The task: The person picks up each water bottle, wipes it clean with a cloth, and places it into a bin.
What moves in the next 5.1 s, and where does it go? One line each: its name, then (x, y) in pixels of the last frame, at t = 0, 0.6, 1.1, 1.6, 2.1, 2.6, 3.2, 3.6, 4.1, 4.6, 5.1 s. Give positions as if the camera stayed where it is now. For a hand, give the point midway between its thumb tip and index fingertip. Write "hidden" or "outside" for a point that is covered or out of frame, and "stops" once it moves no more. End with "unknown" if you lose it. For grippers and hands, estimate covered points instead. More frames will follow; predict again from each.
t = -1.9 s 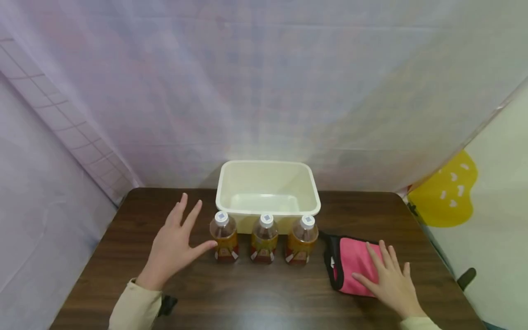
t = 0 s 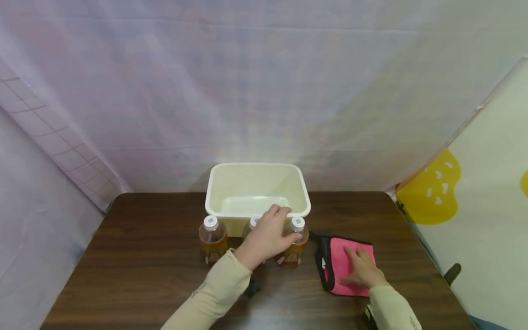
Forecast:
pink cloth with black trim: (346, 265) (346, 265) (345, 266) (343, 267) (342, 270) (342, 271) (341, 262) (327, 244) (313, 239) (312, 241) (312, 251)
right hand: (347, 262) (345, 260) (344, 261) (345, 263) (345, 266) (347, 270) (347, 261) (333, 248) (318, 240) (320, 243) (318, 252)

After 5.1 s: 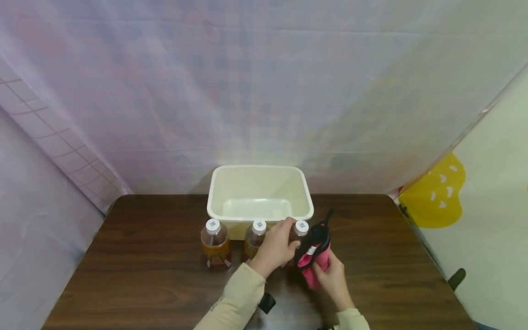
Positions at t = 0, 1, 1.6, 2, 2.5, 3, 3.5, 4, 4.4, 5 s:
pink cloth with black trim: (314, 255) (316, 246) (315, 250) (310, 264) (315, 254) (314, 247) (311, 262) (312, 263) (320, 266) (336, 261)
right hand: (321, 256) (323, 246) (323, 251) (317, 260) (322, 253) (322, 246) (318, 260) (317, 261) (327, 266) (343, 264)

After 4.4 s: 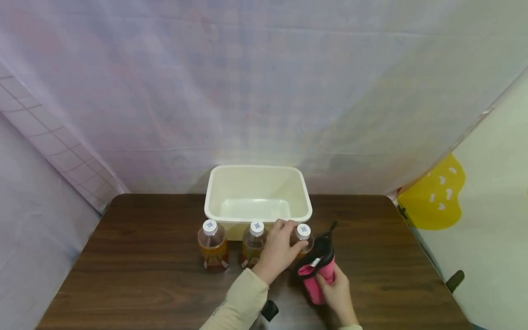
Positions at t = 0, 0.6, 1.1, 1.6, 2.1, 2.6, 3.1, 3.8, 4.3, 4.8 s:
pink cloth with black trim: (318, 268) (334, 263) (326, 254) (324, 251) (319, 250) (317, 265) (315, 269) (320, 249) (314, 271) (318, 261)
right hand: (325, 267) (341, 266) (333, 254) (329, 251) (327, 253) (323, 266) (321, 268) (326, 251) (321, 270) (326, 262)

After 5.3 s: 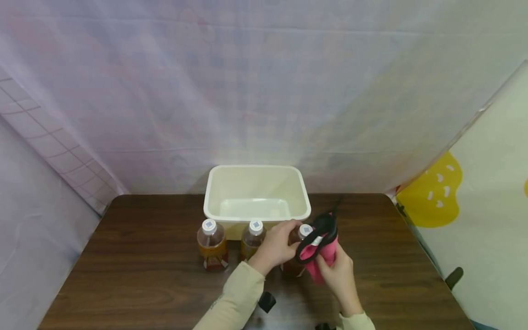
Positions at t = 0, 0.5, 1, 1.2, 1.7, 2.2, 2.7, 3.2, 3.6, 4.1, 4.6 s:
pink cloth with black trim: (319, 247) (313, 270) (313, 270) (314, 271) (324, 270) (330, 254) (320, 243) (320, 253) (314, 266) (318, 259) (319, 248)
right hand: (326, 248) (320, 267) (320, 267) (320, 267) (331, 269) (337, 255) (327, 245) (326, 256) (321, 266) (326, 260) (327, 251)

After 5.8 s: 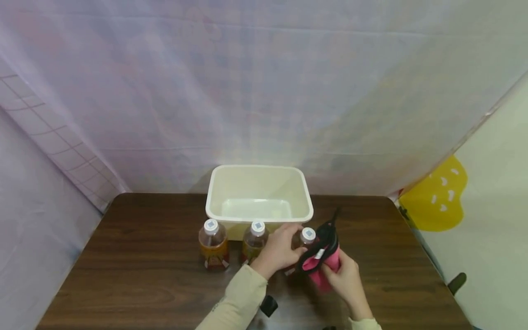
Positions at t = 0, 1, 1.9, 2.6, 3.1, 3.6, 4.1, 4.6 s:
pink cloth with black trim: (322, 255) (315, 270) (323, 275) (322, 250) (321, 249) (321, 248) (321, 260) (316, 271)
right hand: (329, 258) (324, 273) (329, 276) (333, 251) (330, 251) (330, 252) (330, 266) (324, 272)

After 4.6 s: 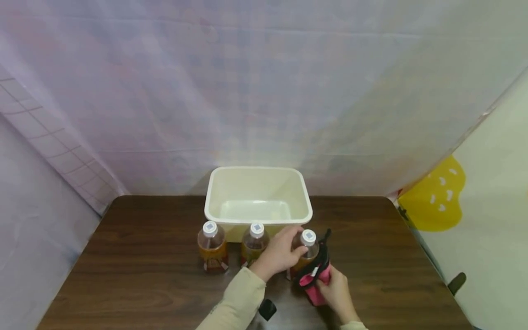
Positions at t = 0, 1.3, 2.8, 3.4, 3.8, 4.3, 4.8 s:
pink cloth with black trim: (316, 272) (317, 271) (316, 271) (324, 261) (324, 254) (353, 269) (348, 284)
right hand: (324, 273) (325, 272) (325, 273) (330, 264) (333, 258) (364, 274) (357, 286)

